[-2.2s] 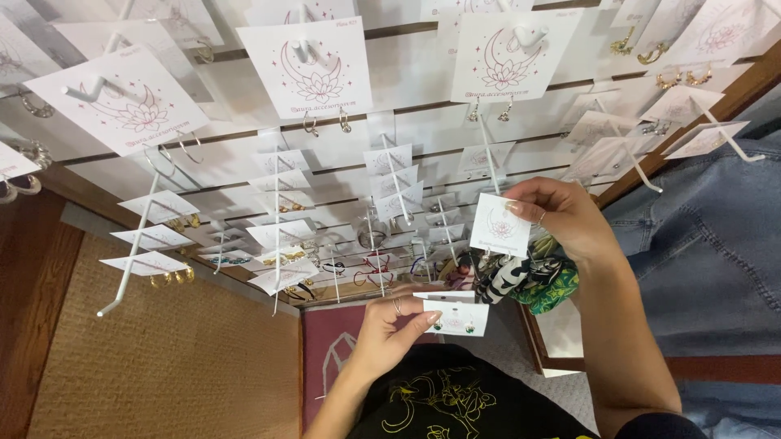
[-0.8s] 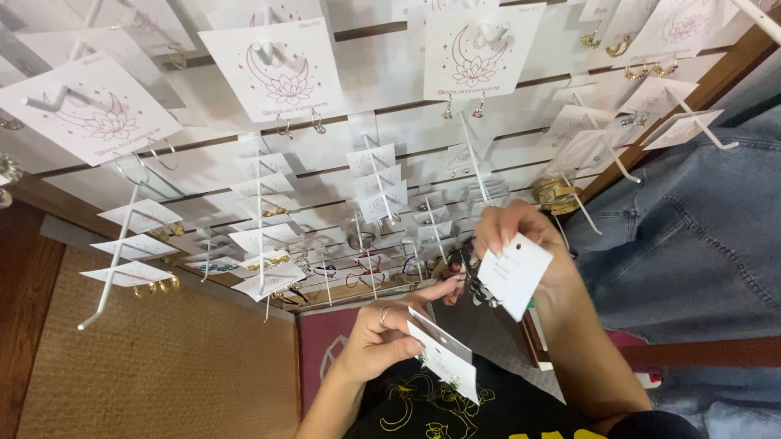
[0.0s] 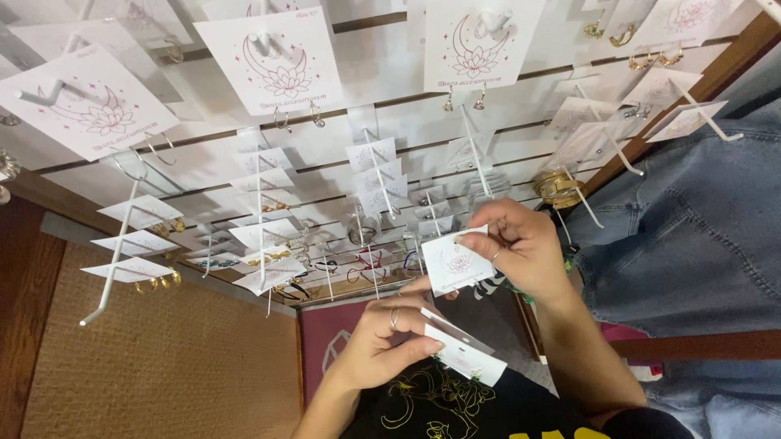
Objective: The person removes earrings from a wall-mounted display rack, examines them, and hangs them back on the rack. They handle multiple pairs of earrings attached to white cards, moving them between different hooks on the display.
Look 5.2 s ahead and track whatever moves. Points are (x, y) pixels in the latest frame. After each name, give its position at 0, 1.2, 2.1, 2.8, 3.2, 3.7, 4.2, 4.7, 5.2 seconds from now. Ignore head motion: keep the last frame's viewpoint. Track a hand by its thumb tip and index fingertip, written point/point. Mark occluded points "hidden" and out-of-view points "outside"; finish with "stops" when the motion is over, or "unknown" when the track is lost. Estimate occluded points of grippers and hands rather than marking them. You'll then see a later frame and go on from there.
white card with silver hoop earrings: (458, 260) (445, 249) (425, 263) (398, 271) (405, 272) (423, 280) (430, 278) (438, 279) (422, 277)
white card with green heart earrings: (465, 355) (446, 330) (432, 300) (403, 305) (410, 307) (425, 314) (432, 311) (440, 313) (427, 310)
white card with small silver earrings: (458, 330) (442, 313) (424, 283) hidden hidden hidden hidden hidden hidden
white moon-print card with small hoop earrings: (467, 151) (467, 151) (467, 151) (466, 150) (468, 160) (475, 173) (479, 184) (476, 175) (467, 149)
left hand: (438, 343)/(444, 339) (421, 322)/(433, 320) (409, 298)/(414, 293) (381, 307)/(387, 301) (388, 307)/(398, 300) (403, 312)/(412, 305) (409, 311)/(414, 302) (415, 311)/(417, 306) (401, 311)/(404, 301)
right hand: (463, 242)/(473, 231) (461, 248)/(445, 263) (444, 273)/(443, 280) (477, 150)/(483, 152) (477, 165)/(466, 158) (487, 179)/(474, 174) (491, 192)/(480, 183) (484, 180)/(477, 174) (477, 152)/(468, 146)

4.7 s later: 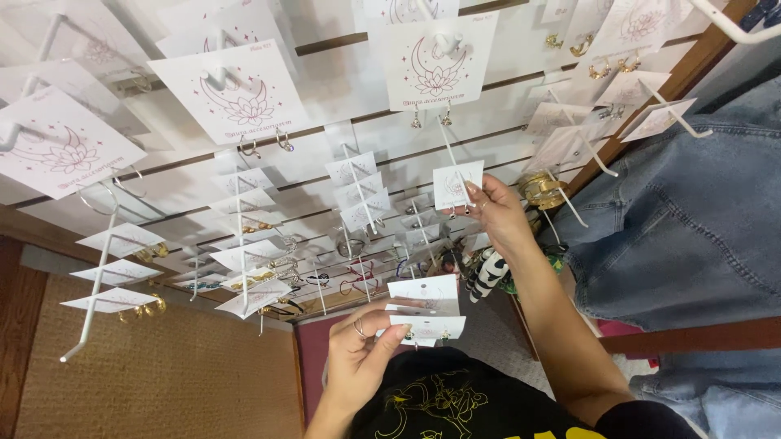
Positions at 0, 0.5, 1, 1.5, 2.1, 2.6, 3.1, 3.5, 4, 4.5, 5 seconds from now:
white card with silver hoop earrings: (423, 294) (408, 292) (410, 290) (426, 284) (435, 263) (430, 265) (412, 263) (411, 266) (406, 271) (390, 274) (413, 253)
white card with green heart earrings: (427, 328) (411, 325) (412, 323) (430, 318) (442, 292) (461, 291) (481, 224) (473, 222) (453, 183) (446, 154) (445, 153)
white card with small silver earrings: hidden hidden hidden hidden (436, 321) (433, 316) (407, 299) (404, 302) (401, 306) (385, 311) (411, 288)
white moon-print card with small hoop earrings: (458, 185) (446, 160) (441, 141) stops
left hand: (402, 328)/(404, 322) (389, 328)/(391, 318) (392, 325)/(395, 316) (408, 319)/(415, 311) (424, 296)/(426, 301) (419, 297)/(426, 290) (400, 293)/(406, 286) (392, 297)/(403, 289) (386, 300)/(396, 292) (372, 308)/(382, 298) (391, 294)/(403, 276)
right hand: (467, 188)/(459, 183) (458, 161)/(449, 155) (455, 143)/(453, 151) (461, 243)/(448, 245) (474, 285)/(473, 278) (487, 275)/(482, 271) (505, 208)/(504, 209) (491, 203)/(494, 210) (472, 178)/(475, 171) (470, 151)/(475, 140) (481, 237)/(472, 226)

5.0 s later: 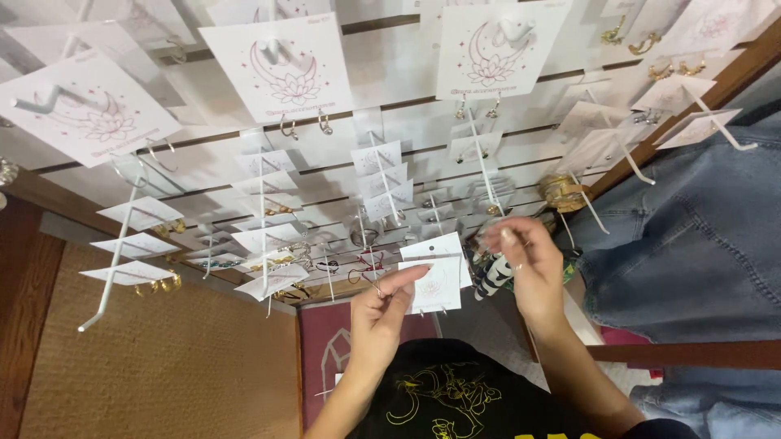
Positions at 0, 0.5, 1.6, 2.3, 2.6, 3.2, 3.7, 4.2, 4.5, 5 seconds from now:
white card with silver hoop earrings: (436, 249) (441, 251) (440, 277) (479, 285) (473, 307) (485, 275) (493, 249) (496, 242) (483, 283) (475, 323)
white card with green heart earrings: (475, 148) (475, 148) (475, 148) (475, 148) (473, 155) (490, 213) (495, 210) (501, 208) (476, 250) (471, 296)
white card with small silver earrings: (431, 284) (453, 292) (519, 245) (512, 210) (483, 189) (512, 227) (542, 239) (580, 254) (554, 248) (506, 225)
left hand: (410, 289)/(424, 272) (423, 294)/(414, 294) (422, 289)/(396, 247) (460, 279)/(455, 274) (453, 297)/(454, 293) (468, 266)/(468, 259) (494, 225)/(487, 222) (487, 217)/(484, 217) (461, 271)/(462, 263) (460, 308)/(458, 307)
right hand: (507, 238)/(497, 226) (469, 287)/(466, 275) (533, 234)/(533, 225) (511, 200)/(506, 195) (489, 175)/(484, 167) (509, 227)/(501, 221) (510, 230)/(507, 226) (564, 242)/(553, 238) (552, 240)/(544, 233) (507, 203)/(509, 198)

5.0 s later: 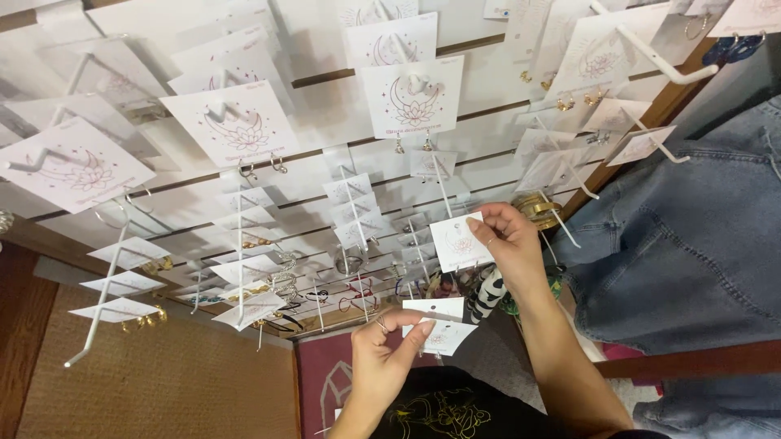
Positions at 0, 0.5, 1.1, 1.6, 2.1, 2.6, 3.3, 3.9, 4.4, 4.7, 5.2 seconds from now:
white card with silver hoop earrings: (443, 338) (442, 339) (450, 319) (459, 314) (433, 310) (435, 304) (452, 255) (458, 244) (447, 214) (445, 211) (451, 218)
white card with green heart earrings: (433, 310) (430, 311) (439, 286) (466, 256) (462, 243) (452, 235) (434, 179) (434, 179) (443, 195) stops
white card with small silver earrings: (461, 241) (437, 194) (433, 175) stops
left hand: (428, 323)/(427, 323) (424, 324)/(422, 324) (430, 305)/(431, 305) (442, 305)/(441, 299) (416, 305)/(414, 300) (414, 299)/(410, 292) (434, 249)/(433, 247) (440, 233)/(436, 234) (427, 215)/(430, 205) (424, 214)/(424, 201) (431, 224)/(432, 213)
right hand: (471, 222)/(474, 217) (459, 196)/(457, 182) (479, 249)/(467, 248) (483, 248)/(476, 244) (474, 225)/(475, 236) (467, 223)/(465, 228) (497, 198)/(498, 190) (465, 225)/(468, 217) (462, 208)/(464, 196) (462, 203)/(462, 191) (469, 211)/(469, 198)

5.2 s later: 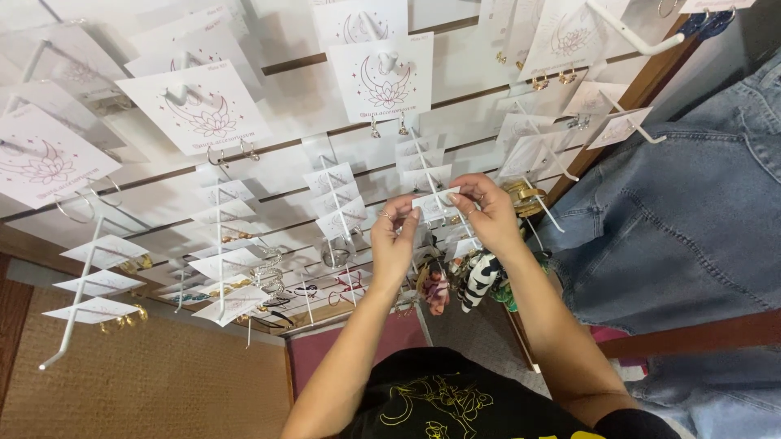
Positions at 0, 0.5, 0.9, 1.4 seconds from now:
left hand: (415, 211)/(416, 200) (418, 222)/(408, 200) (411, 236)/(401, 209) (411, 249)/(403, 225)
right hand: (452, 197)/(453, 183) (455, 198)/(463, 176) (460, 204)/(470, 183) (468, 198)/(467, 186)

